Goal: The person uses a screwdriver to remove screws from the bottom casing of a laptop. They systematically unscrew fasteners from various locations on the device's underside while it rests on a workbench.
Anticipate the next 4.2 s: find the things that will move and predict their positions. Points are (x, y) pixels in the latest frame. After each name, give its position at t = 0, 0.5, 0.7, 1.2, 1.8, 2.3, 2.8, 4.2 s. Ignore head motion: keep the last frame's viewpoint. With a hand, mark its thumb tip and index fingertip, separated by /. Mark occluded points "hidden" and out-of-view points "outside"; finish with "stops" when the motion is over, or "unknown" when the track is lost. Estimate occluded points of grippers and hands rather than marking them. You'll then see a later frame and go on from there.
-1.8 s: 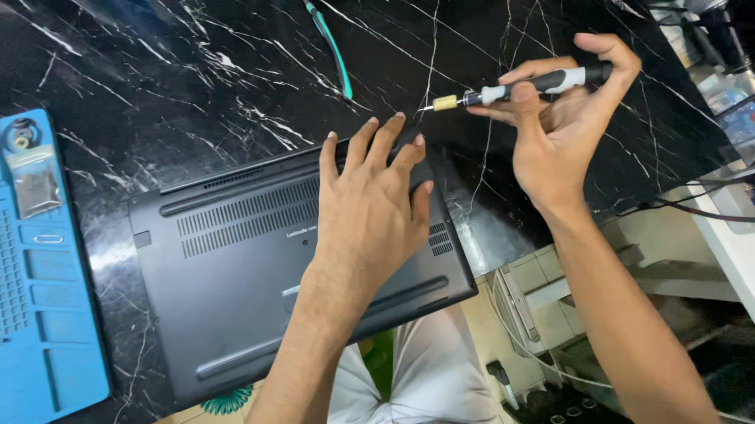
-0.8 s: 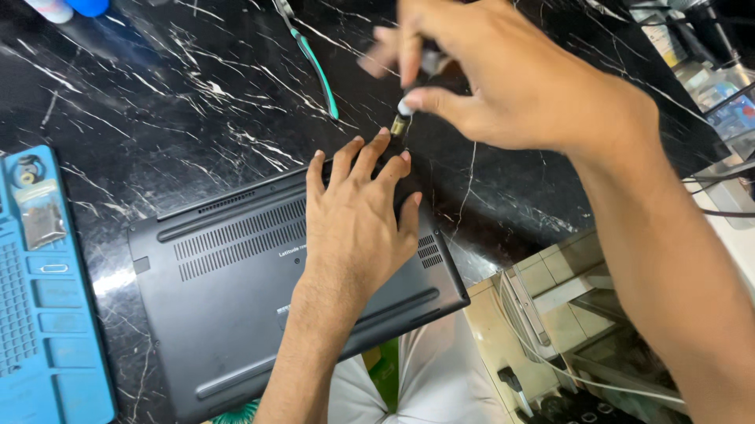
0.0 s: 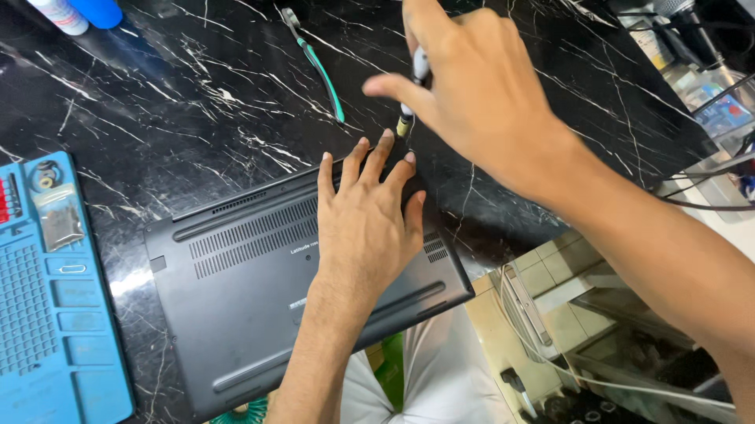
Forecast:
gray and black precision screwdriver: (418, 73) (416, 77) (422, 73) (428, 83) (425, 73) (420, 70) (416, 78) (549, 148)
left hand: (420, 199)/(413, 163) (418, 197)/(411, 162) (419, 197)/(411, 163) (421, 197)/(412, 166) (421, 200)/(413, 162) (420, 198)/(413, 163) (418, 196)/(411, 161) (435, 257)/(441, 210)
right hand: (376, 92)/(415, 52) (387, 99)/(411, 60) (403, 97)/(417, 59) (411, 107)/(421, 81) (393, 83)/(418, 58) (393, 90)/(420, 58) (390, 99)/(402, 66) (515, 138)/(583, 120)

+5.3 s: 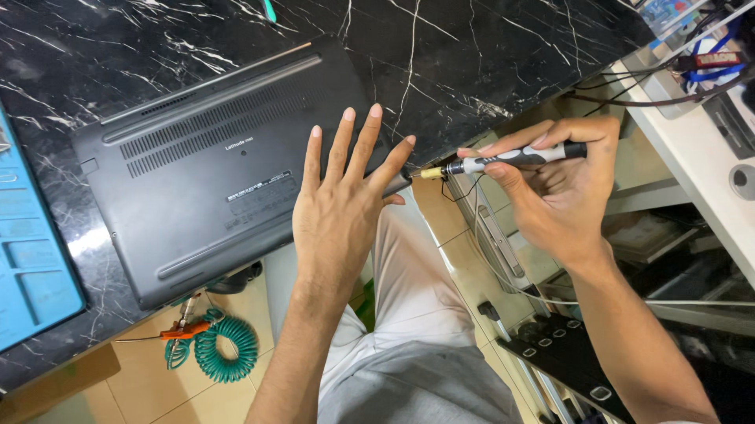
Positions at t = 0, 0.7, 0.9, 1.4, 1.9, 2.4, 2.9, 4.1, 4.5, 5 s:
gray and black precision screwdriver: (505, 159) (501, 156) (500, 155) (513, 147) (504, 153) (500, 156) (498, 156) (481, 157) (480, 144) (480, 141)
left hand: (397, 200)/(412, 135) (398, 199)/(421, 143) (397, 199)/(418, 142) (370, 192)/(411, 147) (382, 196)/(404, 169) (383, 194)/(404, 171) (378, 198)/(405, 168) (379, 198)/(407, 169) (367, 206)/(403, 157) (351, 202)/(404, 150)
right hand: (493, 164)/(544, 145) (486, 161)/(537, 142) (487, 157)/(535, 136) (499, 143)/(548, 124) (492, 155)/(540, 133) (490, 159)/(537, 136) (486, 159)/(534, 136) (471, 172)/(501, 158) (454, 153)/(493, 129) (449, 157)/(501, 128)

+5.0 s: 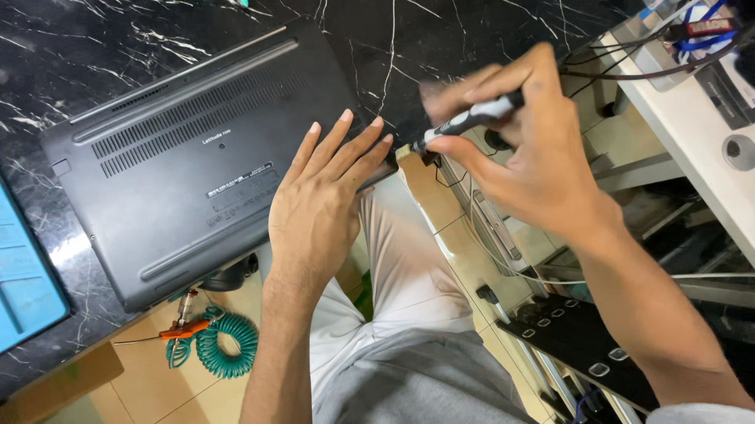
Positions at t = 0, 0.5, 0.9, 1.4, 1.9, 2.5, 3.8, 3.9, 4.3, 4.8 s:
gray and black precision screwdriver: (462, 121) (466, 131) (459, 128) (453, 136) (455, 126) (448, 147) outside outside (188, 219) (162, 221)
left hand: (337, 192)/(388, 136) (339, 193)/(387, 138) (341, 188)/(386, 136) (347, 184)/(385, 137) (349, 183)/(384, 138) (350, 202)/(366, 143) (182, 294)/(143, 309) (190, 286)/(141, 308) (180, 291)/(139, 286) (189, 286)/(141, 287)
right hand: (432, 140)/(484, 106) (415, 133)/(482, 105) (420, 141)/(475, 107) (408, 139)/(480, 107) (412, 133)/(473, 111) (407, 155)/(461, 120) outside outside (215, 280)/(122, 200) (183, 274)/(117, 207)

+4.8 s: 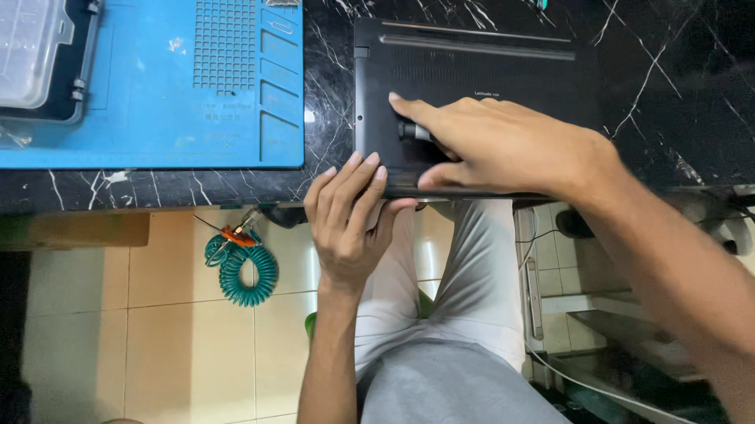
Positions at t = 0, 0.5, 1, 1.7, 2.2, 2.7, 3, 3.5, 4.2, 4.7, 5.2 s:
gray and black precision screwdriver: (429, 134) (406, 124) (394, 128) (390, 128) (432, 150) (488, 84) (431, 84) (382, 104) (353, 106) (398, 37) (376, 16)
left hand: (411, 197)/(384, 176) (404, 204)/(382, 183) (405, 200)/(382, 183) (406, 201)/(384, 182) (346, 159)/(339, 130) (352, 155)/(345, 129) (352, 149)/(344, 129) (339, 140)/(346, 128) (379, 135)/(349, 129) (384, 138)/(355, 134) (449, 182)/(361, 144)
right hand: (421, 184)/(392, 104) (390, 124)/(395, 112) (376, 130)/(381, 116) (371, 133)/(377, 120) (441, 157)/(458, 121) (495, 70)/(510, 55) (406, 100)/(394, 81) (382, 116)/(367, 107) (347, 116)/(366, 106) (359, 49)/(357, 47) (361, 0)/(379, 8)

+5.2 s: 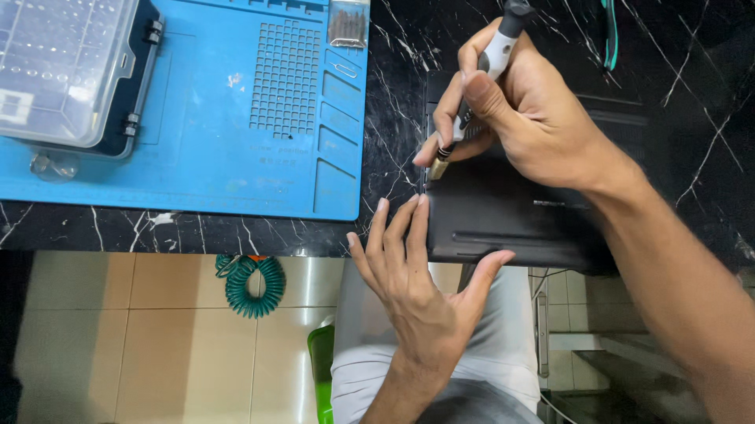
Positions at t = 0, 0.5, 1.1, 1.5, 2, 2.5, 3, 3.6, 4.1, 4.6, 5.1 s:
gray and black precision screwdriver: (475, 92) (465, 92) (439, 83) (436, 90) (553, 96) (442, 95) (435, 103) (432, 107) (417, 101) (453, 81) outside
left hand: (511, 251)/(423, 203) (500, 251)/(425, 202) (501, 259)/(421, 203) (495, 259)/(424, 214) (487, 255)/(426, 204) (498, 257)/(420, 207) (487, 250)/(420, 201) (480, 253)/(423, 204) (485, 251)/(421, 205) (492, 249)/(425, 202) (481, 183)/(432, 112)
right hand: (467, 79)/(475, 80) (461, 75)/(470, 79) (421, 50)/(432, 66) (422, 62)/(421, 71) (576, 79)/(555, 78) (428, 119)/(442, 82) (428, 116)/(431, 90) (423, 118)/(429, 91) (405, 121)/(405, 93) (452, 78)/(442, 81) outside

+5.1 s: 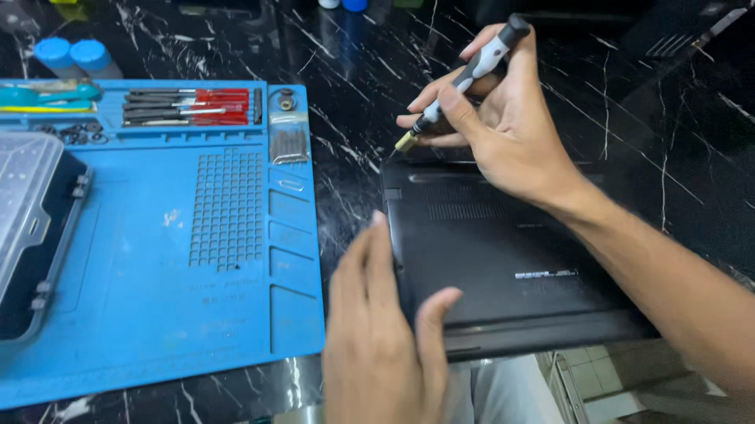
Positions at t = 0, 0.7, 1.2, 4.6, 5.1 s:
gray and black precision screwdriver: (460, 85) (453, 86) (411, 76) hidden hidden
left hand: (446, 283)/(377, 216) (419, 204)/(399, 149) (416, 208)/(387, 131) (439, 343)/(405, 271) (434, 352)/(406, 279)
right hand: (442, 97)/(467, 68) (429, 92)/(443, 78) (394, 67)/(386, 68) unknown

